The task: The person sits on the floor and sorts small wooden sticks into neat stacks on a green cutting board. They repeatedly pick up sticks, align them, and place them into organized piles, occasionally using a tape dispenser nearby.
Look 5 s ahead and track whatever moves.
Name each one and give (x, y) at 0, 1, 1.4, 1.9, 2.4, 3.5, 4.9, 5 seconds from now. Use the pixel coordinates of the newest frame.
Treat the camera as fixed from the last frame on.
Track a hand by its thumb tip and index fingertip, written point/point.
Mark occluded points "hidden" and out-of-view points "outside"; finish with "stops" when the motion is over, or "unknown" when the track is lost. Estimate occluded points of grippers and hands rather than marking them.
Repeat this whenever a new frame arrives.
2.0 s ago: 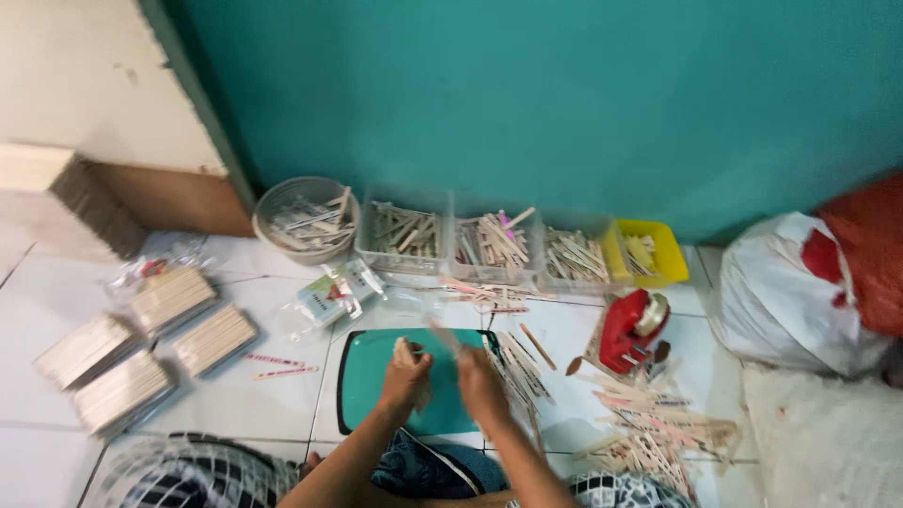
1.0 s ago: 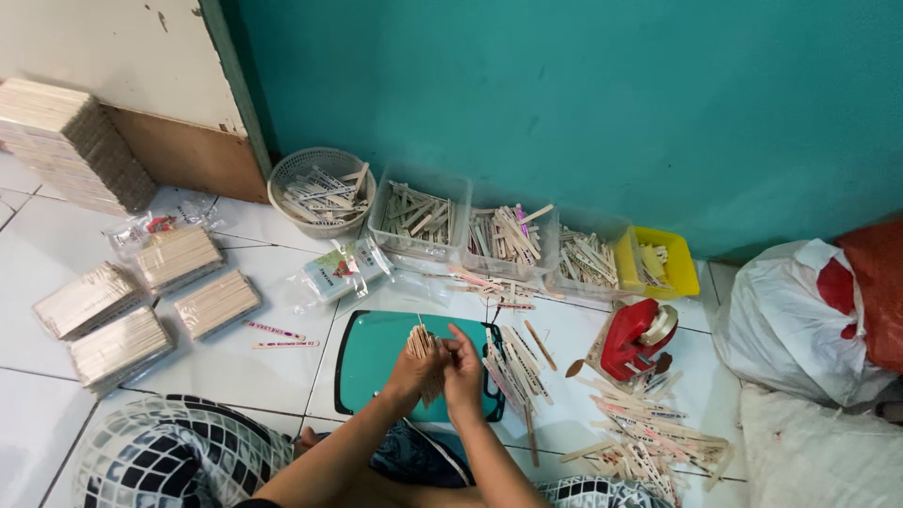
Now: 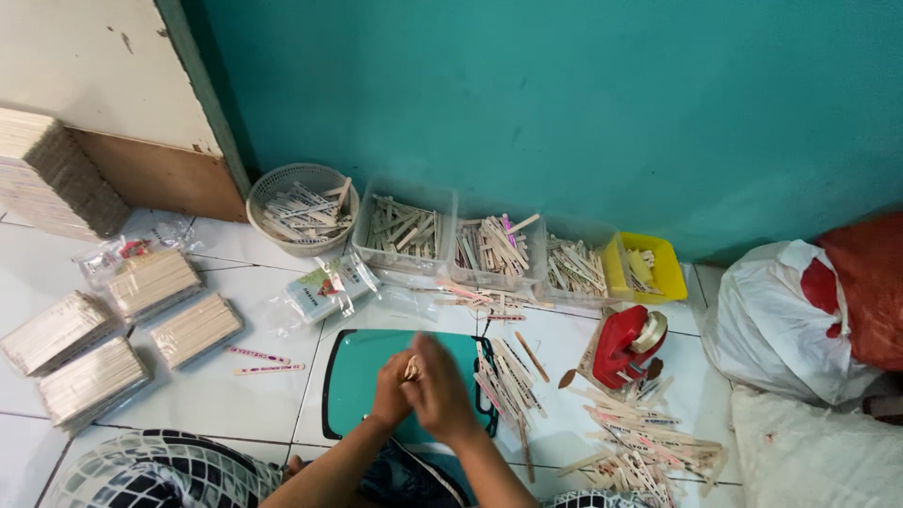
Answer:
bundle of wooden sticks: (413, 371) (418, 384) (409, 385) (418, 374) (457, 360) (429, 366) stops
left hand: (420, 374)/(419, 374) (444, 380)/(439, 373) (423, 375)/(419, 383) (440, 366)/(438, 367) (416, 352)/(409, 351) (403, 357)/(403, 361) stops
right hand: (405, 384)/(416, 342) (442, 369)/(436, 363) (403, 395)/(400, 358) (404, 405)/(428, 353) (444, 379)/(473, 350) (432, 374)/(442, 357) (443, 379)/(450, 354) (447, 381)/(450, 354)

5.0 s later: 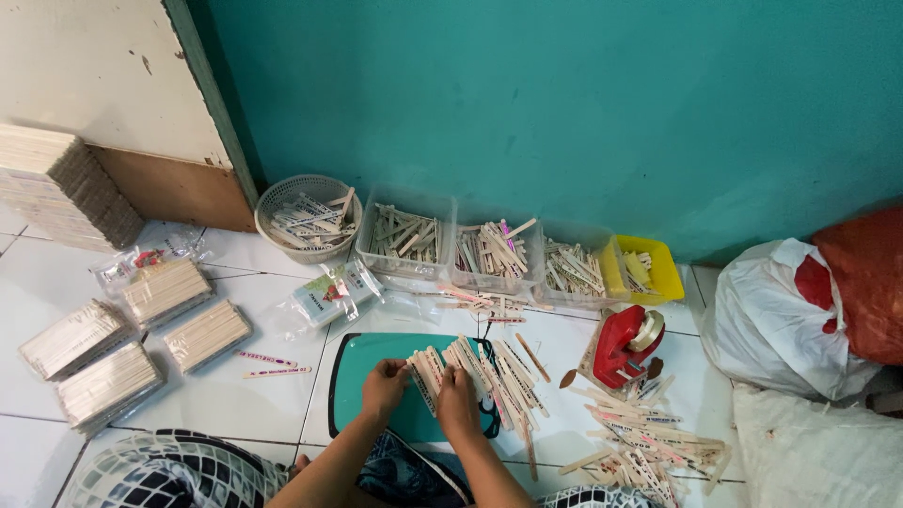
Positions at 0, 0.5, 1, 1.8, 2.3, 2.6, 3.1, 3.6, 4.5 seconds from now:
bundle of wooden sticks: (429, 374) (423, 366) (421, 368) (427, 394) (406, 373) (394, 368) (390, 368) (388, 368) (413, 368)
left hand: (405, 366)/(408, 366) (422, 365)/(431, 363) (420, 366)/(432, 370) (436, 393)/(439, 396) (406, 361)/(420, 366) (395, 357)/(407, 362) (391, 359)/(404, 360) (388, 358)/(399, 360) (418, 364)/(427, 365)
right hand: (448, 387)/(450, 361) (434, 376)/(433, 365) (432, 385)/(426, 364) (411, 429)/(440, 345) (442, 383)/(453, 356) (463, 375)/(467, 362) (466, 374)/(471, 350) (455, 385)/(460, 360) (425, 384)/(431, 360)

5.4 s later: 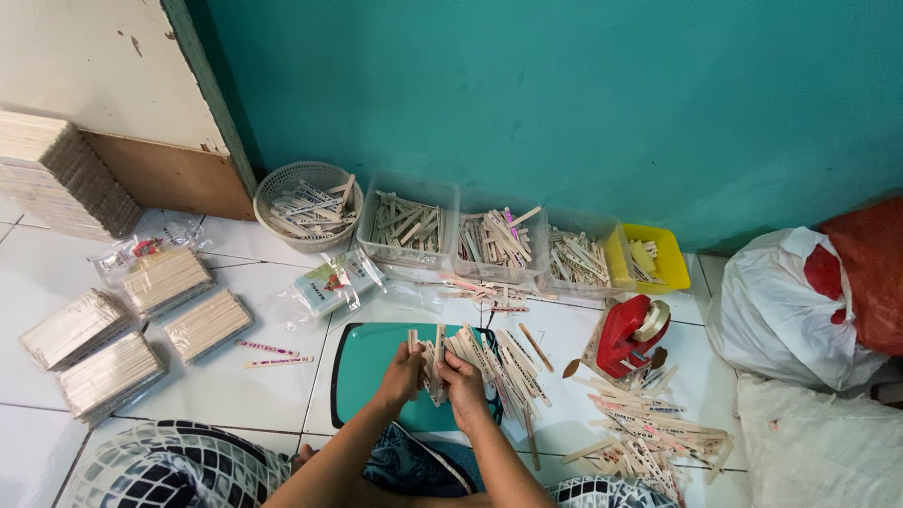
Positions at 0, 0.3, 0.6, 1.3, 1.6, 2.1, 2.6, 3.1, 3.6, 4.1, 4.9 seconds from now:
bundle of wooden sticks: (415, 356) (399, 349) (415, 353) (410, 358) (422, 369) (424, 369) (380, 338) (374, 341) (375, 342) (381, 346) (395, 356)
left hand: (419, 346)/(424, 354) (403, 339)/(413, 345) (418, 347)/(428, 352) (415, 341)/(421, 343) (434, 353)/(437, 355) (435, 355)/(444, 356) (388, 329)/(390, 330) (380, 326)/(380, 329) (380, 330)/(380, 332) (387, 332)/(386, 336) (405, 338)/(402, 338)
right hand: (436, 363)/(438, 349) (429, 364)/(432, 345) (426, 365)/(429, 346) (407, 402)/(426, 338) (406, 414)/(439, 328) (407, 411)/(439, 325) (437, 373)/(446, 355) (439, 369)/(449, 353) (444, 370)/(452, 351) (448, 370)/(453, 345) (439, 361)/(439, 344)

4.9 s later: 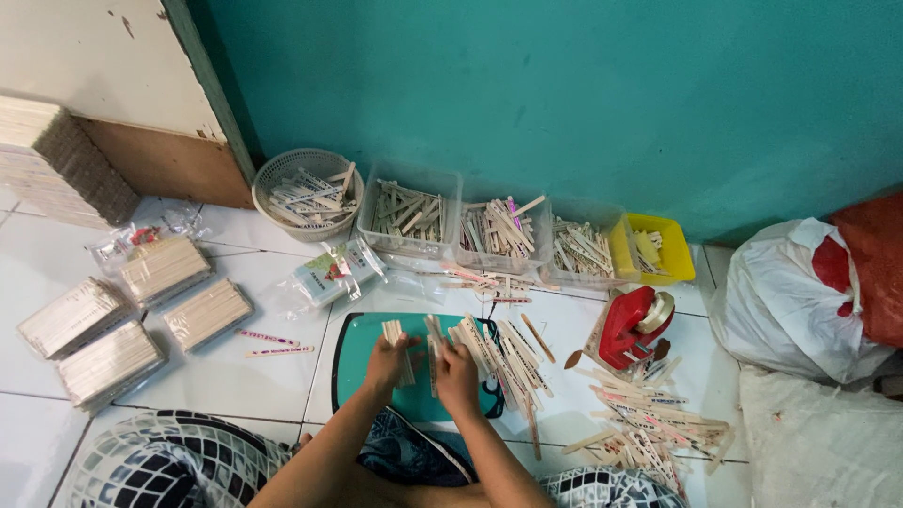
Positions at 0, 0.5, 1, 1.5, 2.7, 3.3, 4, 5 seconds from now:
bundle of wooden sticks: (398, 350) (411, 349) (410, 350) (415, 348) (425, 359) (424, 358) (391, 336) (387, 335)
left hand: (407, 332)/(404, 332) (421, 334)/(411, 332) (413, 336)/(412, 336) (419, 335)/(417, 334) (442, 346)/(442, 345) (440, 352)/(440, 343) (411, 332)/(394, 316) (401, 330)/(384, 315)
right hand: (442, 355)/(442, 338) (430, 357)/(435, 351) (428, 358)/(432, 346) (431, 355)/(432, 348) (408, 411)/(445, 320) (407, 402)/(447, 315) (443, 368)/(445, 359) (457, 361)/(461, 355)

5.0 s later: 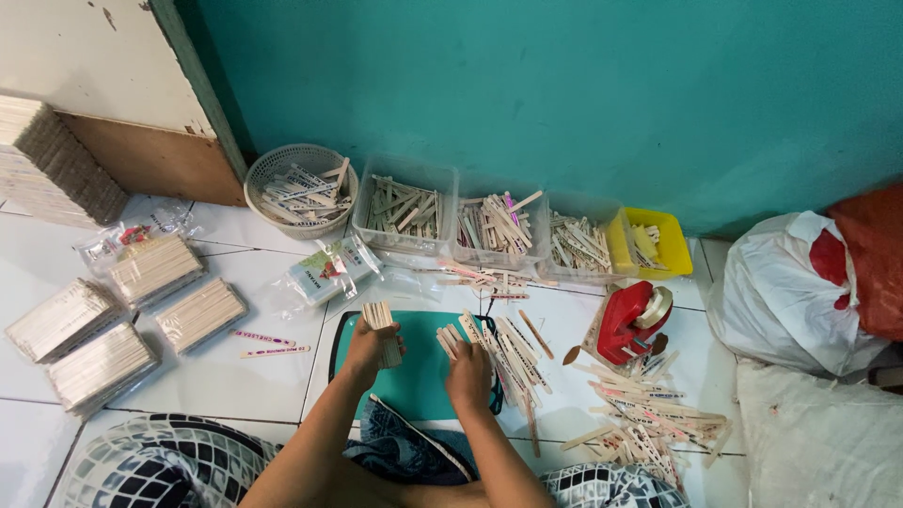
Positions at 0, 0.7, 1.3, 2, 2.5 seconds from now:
bundle of wooden sticks: (382, 332) (380, 332) (387, 336) (413, 352) (422, 357)
left hand: (397, 326)/(380, 311) (397, 327)/(384, 314) (405, 326)/(383, 317) (432, 348)/(420, 337) (445, 359)/(439, 342)
right hand: (454, 357)/(458, 351) (453, 363)/(457, 346) (457, 368)/(453, 342) (433, 359)/(429, 341) (404, 412)/(441, 315)

